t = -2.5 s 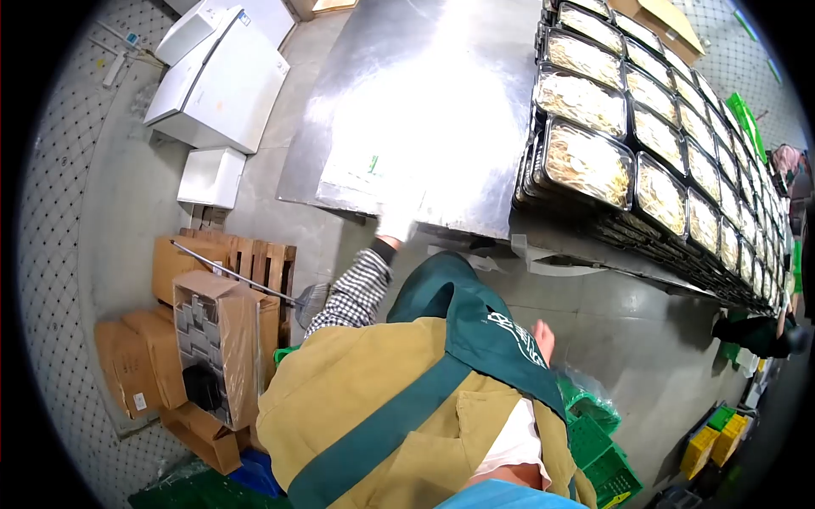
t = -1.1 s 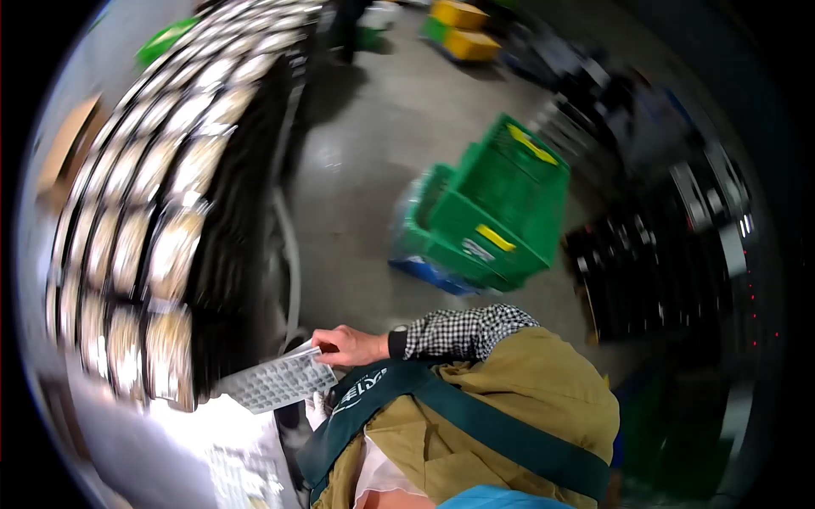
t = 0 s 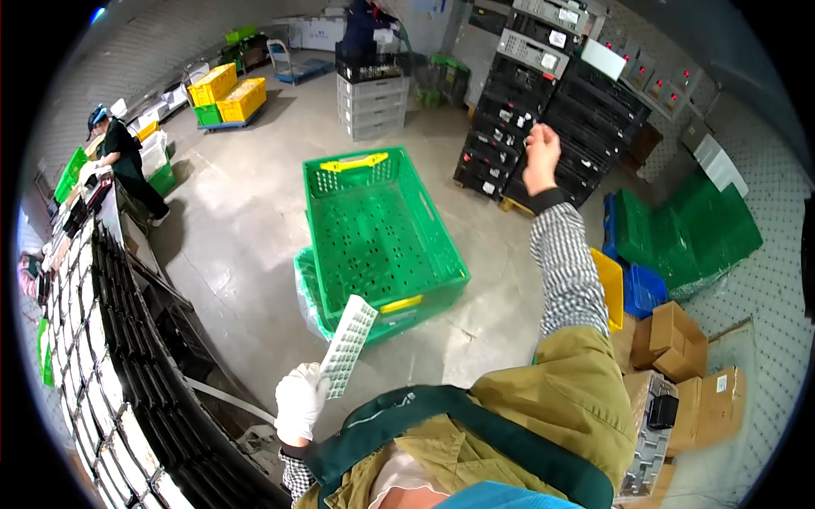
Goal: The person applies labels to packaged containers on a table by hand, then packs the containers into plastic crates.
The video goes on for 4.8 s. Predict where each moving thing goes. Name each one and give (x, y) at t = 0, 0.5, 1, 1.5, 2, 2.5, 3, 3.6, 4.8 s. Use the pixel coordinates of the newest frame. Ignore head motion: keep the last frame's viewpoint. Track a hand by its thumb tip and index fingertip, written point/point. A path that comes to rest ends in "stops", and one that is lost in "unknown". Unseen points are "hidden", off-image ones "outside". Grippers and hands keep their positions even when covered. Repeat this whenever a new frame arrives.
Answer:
sheet of green stickers: (346, 346) (342, 341) (313, 362) (307, 359) (326, 425) (276, 486) outside outside outside
left hand: (327, 381)/(318, 374) (303, 353)/(299, 327) (264, 374)/(261, 365) (279, 381)/(248, 370) (298, 458)/(285, 453) outside outside outside unknown
right hand: (516, 135)/(513, 130) (391, 310)/(389, 304) (356, 289)/(351, 286) (331, 295)/(330, 297) (296, 344)/(304, 344) (232, 429)/(230, 418) outside outside unknown

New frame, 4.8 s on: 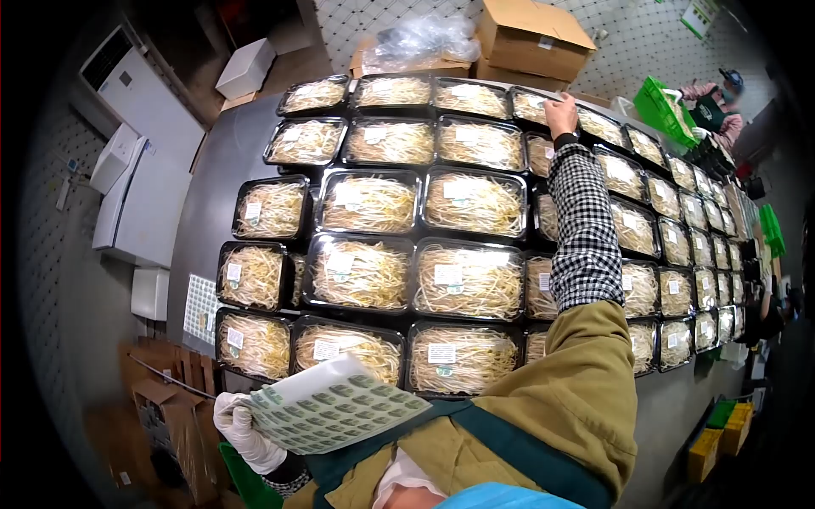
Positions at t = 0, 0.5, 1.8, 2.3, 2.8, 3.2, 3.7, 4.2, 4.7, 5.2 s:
sheet of green stickers: (334, 407) (353, 414) (435, 475) (428, 446) (421, 462) (420, 488) (445, 482) (544, 488) (591, 463) (585, 444)
left hand: (238, 408)/(241, 405) (258, 414)/(259, 406) (417, 434)/(414, 433) (360, 409)/(362, 406) (338, 426)/(338, 424) (367, 454)/(367, 444) (419, 455)/(434, 433) (547, 457)/(546, 452) (600, 431)/(598, 428) (583, 437)/(581, 431)
right hand: (543, 99)/(560, 91) (564, 118)/(567, 120) (478, 457)/(462, 456) (577, 236)/(588, 213) (587, 260)/(604, 243) (571, 302)/(586, 287) (576, 375)/(584, 377) (561, 471)/(573, 461) (611, 433)/(619, 429) (638, 362)/(647, 349)

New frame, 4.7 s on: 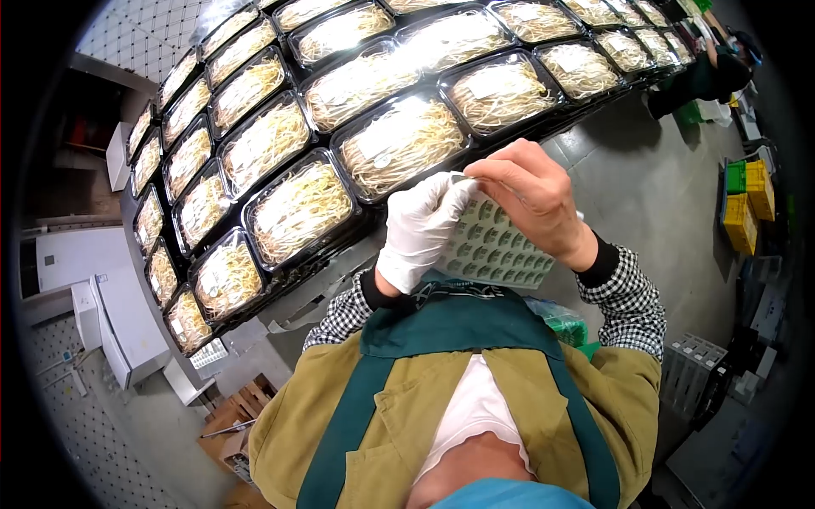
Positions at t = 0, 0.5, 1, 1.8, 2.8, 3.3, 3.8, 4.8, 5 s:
sheet of green stickers: (492, 242) (456, 219) (427, 211) (385, 151) (442, 117) (435, 132) (421, 137) (455, 109) (460, 73)
left hand: (469, 189)/(468, 188) (444, 209)/(437, 203) (388, 223)/(388, 210) (312, 188)/(296, 166) (354, 147)/(338, 146) (329, 152)/(324, 151) (316, 185)/(311, 189) (347, 133)/(342, 141) (358, 92)/(348, 90)
right hand: (488, 184)/(479, 169) (497, 90)/(498, 71) (455, 40)/(465, 20) outside (456, 42)/(428, 27) outside outside outside outside

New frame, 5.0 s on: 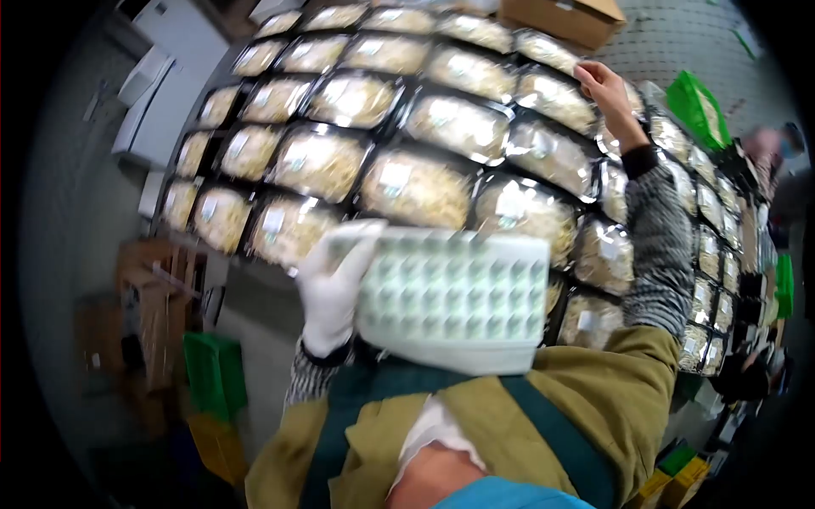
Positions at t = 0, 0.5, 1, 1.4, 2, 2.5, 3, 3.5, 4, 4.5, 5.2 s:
sheet of green stickers: (452, 296) (456, 325) (484, 315) (480, 312) (472, 374) (476, 375) (472, 427) (510, 449) (578, 444) (615, 413) (619, 404)
left hand: (366, 244)/(366, 229) (400, 268)/(404, 256) (401, 248)/(412, 248) (383, 260)/(384, 268) (404, 312)/(408, 301) (442, 339)/(456, 319) (476, 380)/(475, 376) (503, 423)/(515, 410) (573, 425)/(576, 417) (612, 390)/(617, 375) (606, 400)/(619, 378)
right hand: (582, 77)/(581, 73) (481, 287)/(475, 259) (618, 145)/(626, 122) (649, 156)/(659, 135) (645, 223)/(654, 219) (617, 290)/(624, 286) (496, 408)/(502, 403) (622, 346)/(640, 333) (676, 346)/(693, 336) (681, 297)/(685, 293) (677, 233)/(679, 230)

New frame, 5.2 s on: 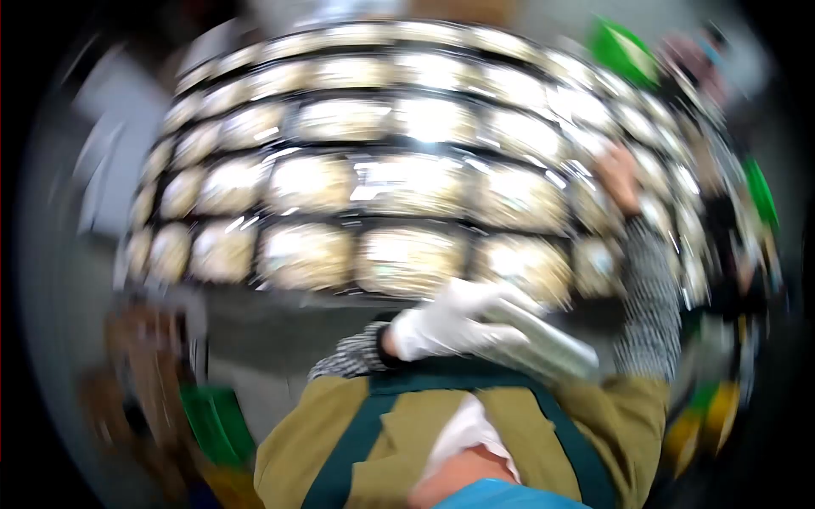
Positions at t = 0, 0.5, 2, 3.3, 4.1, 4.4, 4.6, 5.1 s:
sheet of green stickers: (541, 341) (464, 354) (324, 492) (617, 400) (635, 373) (625, 366) (606, 354) (563, 327)
left hand: (520, 340)/(530, 310) (464, 345)/(452, 329) outside (572, 407)/(572, 400) (604, 359)/(603, 346) (592, 345)/(590, 334) (569, 331)/(566, 321) (483, 331)/(471, 325)
right hand: (597, 152)/(600, 149) (481, 137)/(470, 128) (294, 446)/(298, 442) (663, 370)/(664, 367) (675, 341)/(688, 322) (673, 340)/(671, 340) (690, 305)/(693, 300) (611, 120)/(626, 100)

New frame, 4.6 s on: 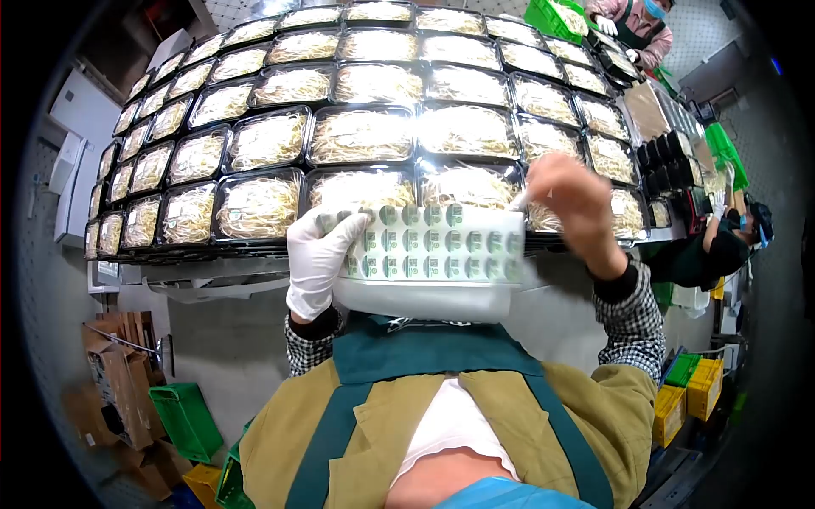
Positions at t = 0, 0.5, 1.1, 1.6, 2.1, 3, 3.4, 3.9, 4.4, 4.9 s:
sheet of green stickers: (430, 258) (364, 224) (359, 219) (332, 260) (335, 441) outside (354, 507) (364, 475) (510, 294) (507, 237)
left hand: (362, 223)/(358, 212) (261, 216)/(259, 216) (261, 243)/(257, 246) (281, 272)/(277, 273) (286, 458)/(283, 451) outside outside (339, 492)/(333, 489) (445, 316)/(437, 310) (459, 269)/(442, 266)
right hand: (540, 182)/(536, 169) (472, 49)/(493, 30) (456, 14)/(472, 5) (442, 22)/(443, 17) (332, 50)/(329, 45) (302, 498)/(249, 507) (292, 486)/(245, 496) (362, 441)/(308, 444) (578, 75)/(573, 78) (513, 28)/(513, 29)

